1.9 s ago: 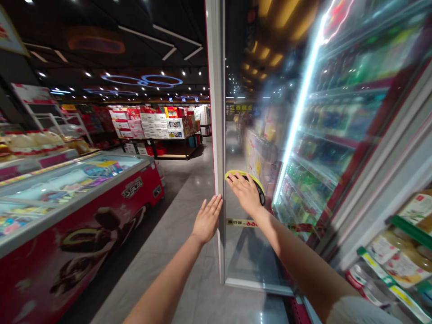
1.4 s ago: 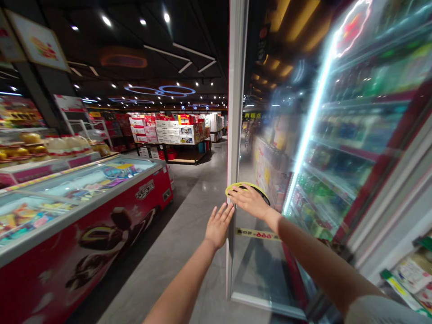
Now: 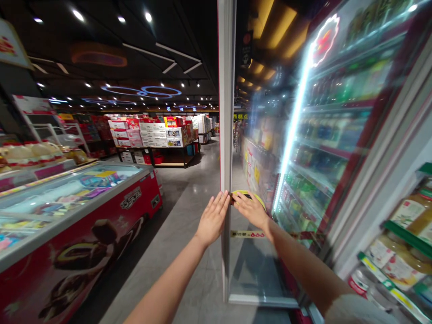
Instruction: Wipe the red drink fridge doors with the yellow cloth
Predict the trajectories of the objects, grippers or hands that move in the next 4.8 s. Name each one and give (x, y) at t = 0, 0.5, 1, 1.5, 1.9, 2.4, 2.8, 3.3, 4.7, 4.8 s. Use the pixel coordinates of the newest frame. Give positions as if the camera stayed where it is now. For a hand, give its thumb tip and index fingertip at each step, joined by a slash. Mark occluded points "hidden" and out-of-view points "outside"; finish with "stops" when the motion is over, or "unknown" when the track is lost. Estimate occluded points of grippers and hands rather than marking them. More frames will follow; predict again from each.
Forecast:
yellow and black cloth: (248, 198) (250, 187) (269, 178) (286, 183) (304, 182) (341, 185) (336, 180) (350, 180) (333, 172) (344, 166)
glass fridge door: (273, 178) (271, 179) (278, 171) (283, 169) (286, 170) (290, 169) (298, 164) (300, 163) (295, 165) (297, 166)
left hand: (219, 217)/(230, 196) (225, 209)/(234, 188) (239, 205)/(251, 190) (257, 202)/(273, 187) (274, 202)/(290, 186) (289, 200)/(303, 183) (309, 206)/(325, 191) (318, 203)/(333, 190) (304, 195)/(317, 180) (299, 195)/(311, 180)
right hand: (240, 207)/(230, 204) (243, 195)/(235, 185) (266, 191)/(261, 176) (282, 195)/(275, 181) (301, 194)/(295, 179) (331, 193)/(332, 177) (332, 193)/(332, 176) (347, 188)/(346, 173) (332, 177)/(326, 166) (338, 174)/(334, 162)

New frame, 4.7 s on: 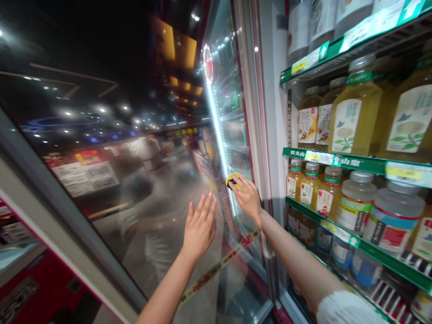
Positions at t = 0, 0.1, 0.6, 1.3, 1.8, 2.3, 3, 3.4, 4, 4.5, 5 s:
yellow and black cloth: (235, 182) (240, 175) (227, 179) (198, 204) (183, 211) (156, 220) (152, 230) (141, 203) (167, 201) (183, 177) (200, 171)
glass fridge door: (194, 191) (197, 191) (192, 200) (187, 204) (184, 209) (182, 211) (180, 216) (178, 213) (186, 212) (185, 210) (188, 203)
left hand: (212, 219)/(217, 199) (207, 221)/(212, 201) (188, 230)/(190, 207) (164, 243)/(166, 218) (147, 257)/(140, 233) (123, 286)/(113, 258) (105, 300)/(90, 270) (107, 285)/(83, 260) (135, 248)/(119, 222) (158, 212)/(146, 186) (174, 203)/(166, 179)
right hand: (236, 187)/(228, 179) (239, 183)/(232, 173) (224, 190)/(218, 179) (194, 213)/(178, 206) (174, 222)/(156, 222) (137, 240)/(116, 243) (134, 259)/(115, 267) (119, 228)/(100, 226) (154, 212)/(133, 209) (180, 189)/(162, 180) (198, 179)/(184, 169)

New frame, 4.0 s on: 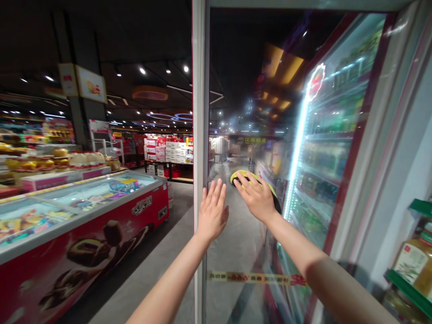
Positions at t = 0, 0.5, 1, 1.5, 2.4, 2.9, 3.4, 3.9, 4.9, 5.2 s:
yellow and black cloth: (254, 184) (272, 172) (285, 173) (312, 168) (336, 166) (347, 161) (347, 177) (341, 180) (317, 159) (306, 142)
glass fridge door: (265, 200) (265, 198) (267, 194) (268, 191) (269, 188) (269, 183) (271, 180) (269, 179) (262, 183) (262, 187)
left hand: (224, 204)/(226, 183) (243, 189)/(247, 168) (255, 189)/(259, 168) (276, 189)/(283, 168) (280, 186)/(282, 164) (297, 181)/(307, 161) (295, 179)/(305, 160) (291, 178)/(300, 160) (289, 178)/(295, 161) (288, 179)/(295, 162)
right hand: (243, 188)/(233, 179) (264, 180)/(257, 168) (280, 179)/(273, 166) (307, 176)/(302, 162) (330, 175)/(327, 161) (339, 173)/(336, 157) (341, 183)/(338, 169) (335, 187)/(332, 172) (315, 161)/(308, 151) (305, 148)/(302, 136)

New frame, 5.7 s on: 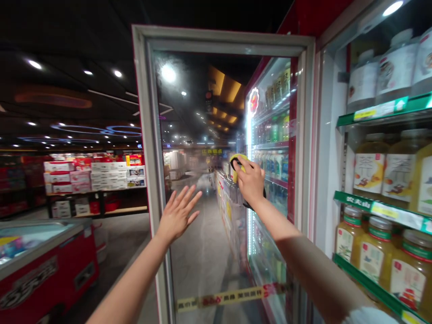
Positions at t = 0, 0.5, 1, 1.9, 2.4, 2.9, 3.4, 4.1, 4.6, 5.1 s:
yellow and black cloth: (243, 168) (237, 173) (227, 173) (192, 179) (187, 174) (182, 173) (170, 176) (161, 150) (155, 139) (162, 150)
glass fridge door: (229, 218) (230, 220) (228, 218) (227, 223) (224, 225) (227, 226) (228, 227) (224, 224) stops
left hand: (200, 212)/(201, 193) (200, 212)/(202, 194) (189, 214)/(198, 198) (176, 221)/(186, 205) (175, 221)/(186, 207) (174, 234)/(174, 213) (174, 231)/(169, 208) (169, 220)/(165, 200) (168, 218)/(164, 197) (166, 215)/(154, 195)
right hand: (242, 173)/(234, 164) (233, 178)/(226, 171) (221, 180)/(212, 173) (181, 184)/(173, 182) (175, 185)/(169, 185) (170, 184)/(167, 182) (163, 185)/(158, 182) (150, 162)/(143, 157) (149, 149)/(142, 144) (151, 163)/(141, 159)

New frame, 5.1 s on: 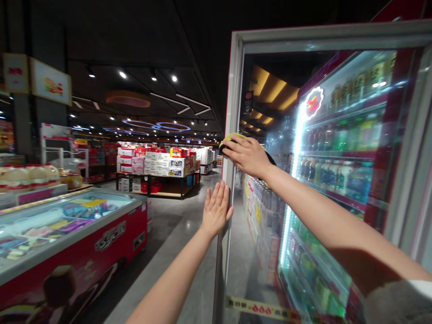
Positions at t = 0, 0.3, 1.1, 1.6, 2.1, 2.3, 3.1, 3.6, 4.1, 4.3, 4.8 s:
yellow and black cloth: (242, 146) (246, 179) (255, 167) (259, 161) (280, 153) (304, 145) (345, 137) (378, 133) (391, 137) (396, 157) (411, 156)
glass fridge door: (296, 229) (296, 226) (299, 232) (299, 234) (296, 233) (295, 233) (293, 226) (295, 216) (298, 211) (298, 210) (298, 206)
left hand: (231, 206)/(227, 186) (232, 209)/(228, 189) (239, 201)/(238, 178) (241, 192)/(241, 171) (255, 182)/(255, 160) (267, 184)/(272, 163) (298, 183)/(312, 162) (302, 181)/(315, 160) stops
right hand: (231, 157)/(222, 152) (236, 192)/(224, 184) (243, 173)/(233, 163) (248, 167)/(238, 157) (273, 160)/(264, 148) (298, 154)/(293, 139) (344, 147)/(337, 133) (371, 144)/(365, 130) (384, 150)/(381, 133) (386, 162)/(387, 147) (408, 157)/(403, 143)

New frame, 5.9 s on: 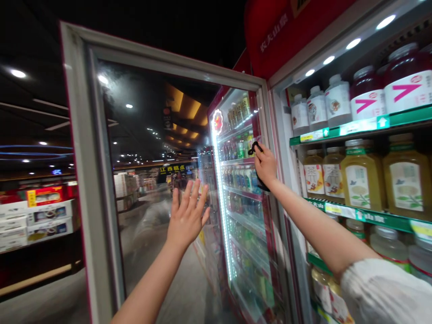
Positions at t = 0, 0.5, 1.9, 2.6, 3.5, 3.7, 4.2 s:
yellow and black cloth: (258, 150) (238, 155) (178, 162) (135, 163) (126, 149) (125, 151) (97, 169)
glass fridge door: (201, 259) (199, 261) (200, 264) (205, 266) (199, 268) stops
left hand: (208, 207)/(208, 186) (209, 209)/(207, 187) (157, 233)/(163, 208) (144, 253)/(157, 227) (141, 258)/(156, 232) (142, 256)/(155, 232) (143, 260)/(156, 238)
right hand: (253, 154)/(250, 147) (234, 155)/(228, 151) (176, 170)/(160, 168) (133, 182)/(116, 177) (121, 160)/(105, 151) (120, 161)/(104, 154) (88, 189)/(72, 191)

